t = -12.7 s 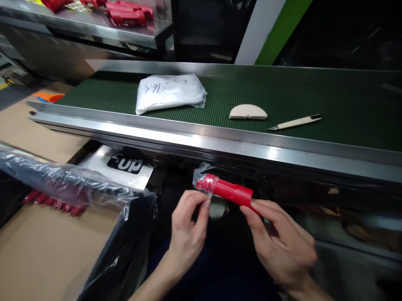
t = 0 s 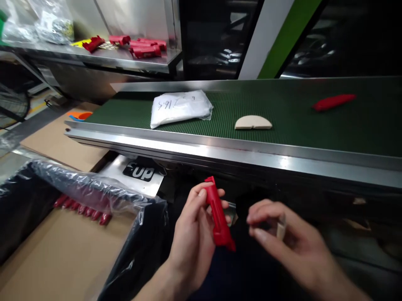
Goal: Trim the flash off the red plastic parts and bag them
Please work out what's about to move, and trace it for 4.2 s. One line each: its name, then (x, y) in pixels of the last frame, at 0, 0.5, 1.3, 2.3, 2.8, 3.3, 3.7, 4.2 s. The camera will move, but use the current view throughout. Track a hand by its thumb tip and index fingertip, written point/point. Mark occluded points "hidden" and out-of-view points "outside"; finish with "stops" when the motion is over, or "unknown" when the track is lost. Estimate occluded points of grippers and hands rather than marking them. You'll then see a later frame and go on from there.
red plastic part: (218, 214) (216, 206) (228, 210) (225, 212) (222, 230) (228, 252) (228, 253) (227, 256)
cream-handled trimming knife: (281, 229) (266, 229) (284, 224) (276, 258) (272, 220) (248, 205) (246, 209) (244, 209)
left hand: (205, 190)/(212, 185) (201, 193)/(201, 185) (209, 208)/(211, 202) (213, 196)/(212, 187) (214, 203)/(219, 192) (223, 217)/(234, 212) (223, 218)/(236, 213) (223, 220)/(235, 216)
right hand: (261, 224)/(258, 221) (241, 231)/(235, 226) (252, 221)/(251, 208) (247, 251)/(246, 242) (272, 233)/(261, 209) (265, 221)/(246, 201) (266, 225)/(250, 210) (266, 226)/(249, 212)

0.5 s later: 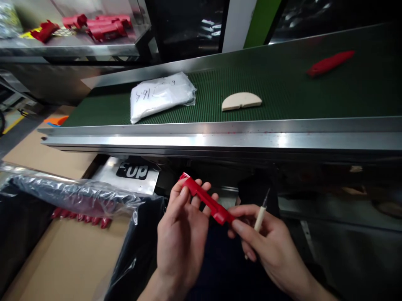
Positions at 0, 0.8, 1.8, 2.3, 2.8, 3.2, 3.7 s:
red plastic part: (207, 200) (219, 201) (215, 205) (213, 225) (218, 249) (216, 252) (216, 254)
cream-handled trimming knife: (261, 216) (277, 209) (270, 248) (263, 208) (235, 196) (233, 201) (232, 202)
left hand: (187, 189)/(187, 180) (201, 202)/(203, 195) (202, 190)/(200, 180) (202, 198)/(207, 185) (211, 212)/(223, 204) (209, 214)/(223, 206) (211, 216)/(223, 210)
right hand: (234, 221)/(229, 216) (244, 211)/(241, 198) (240, 242)/(238, 234) (264, 221)/(250, 198) (255, 210)/(231, 193) (257, 215)/(236, 203) (257, 216)/(236, 204)

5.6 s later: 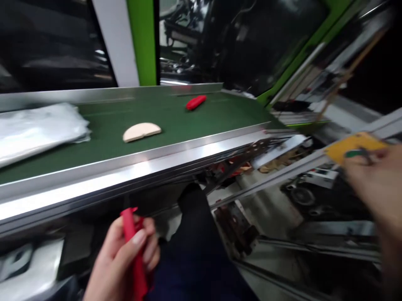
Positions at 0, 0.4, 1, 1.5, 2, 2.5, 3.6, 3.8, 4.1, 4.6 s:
red plastic part: (135, 253) (144, 257) (142, 260) (134, 284) (137, 299) outside outside outside outside outside
cream-handled trimming knife: hidden (220, 236) (188, 254) (162, 236) (172, 225) (170, 226) (179, 225) (180, 224) (185, 224) (186, 210)
left hand: (150, 228)/(142, 219) (130, 229)/(135, 229) (130, 232)/(133, 228) (139, 249)/(129, 242) (143, 270)/(136, 256) (138, 283)/(137, 270) (121, 300)/(141, 284) outside/(143, 284) (121, 295)/(143, 278) (140, 269)/(163, 296)

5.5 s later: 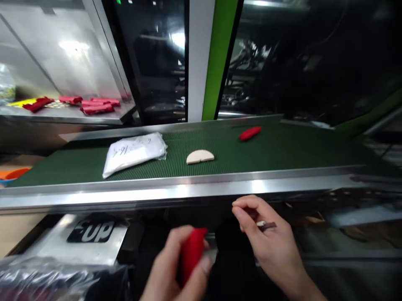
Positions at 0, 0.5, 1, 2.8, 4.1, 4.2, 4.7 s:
red plastic part: (193, 253) (176, 152) (173, 155) stops
red plastic part: (250, 133) (252, 127) (241, 119) (174, 269) (196, 255) (195, 252) (200, 252)
cream-handled trimming knife: (262, 224) (265, 139) (263, 139) outside (246, 275) (248, 267) (257, 273)
left hand: (199, 232)/(191, 218) (178, 148)/(177, 148) (190, 146)/(186, 143) (159, 256)/(154, 235) (179, 259)/(180, 253) (175, 259)/(177, 251) (170, 260)/(175, 246)
right hand: (239, 212)/(237, 213) (240, 138)/(243, 133) (241, 134)/(241, 124) outside/(199, 300) (218, 259)/(212, 237) (223, 253)/(217, 235) (232, 262)/(226, 244)

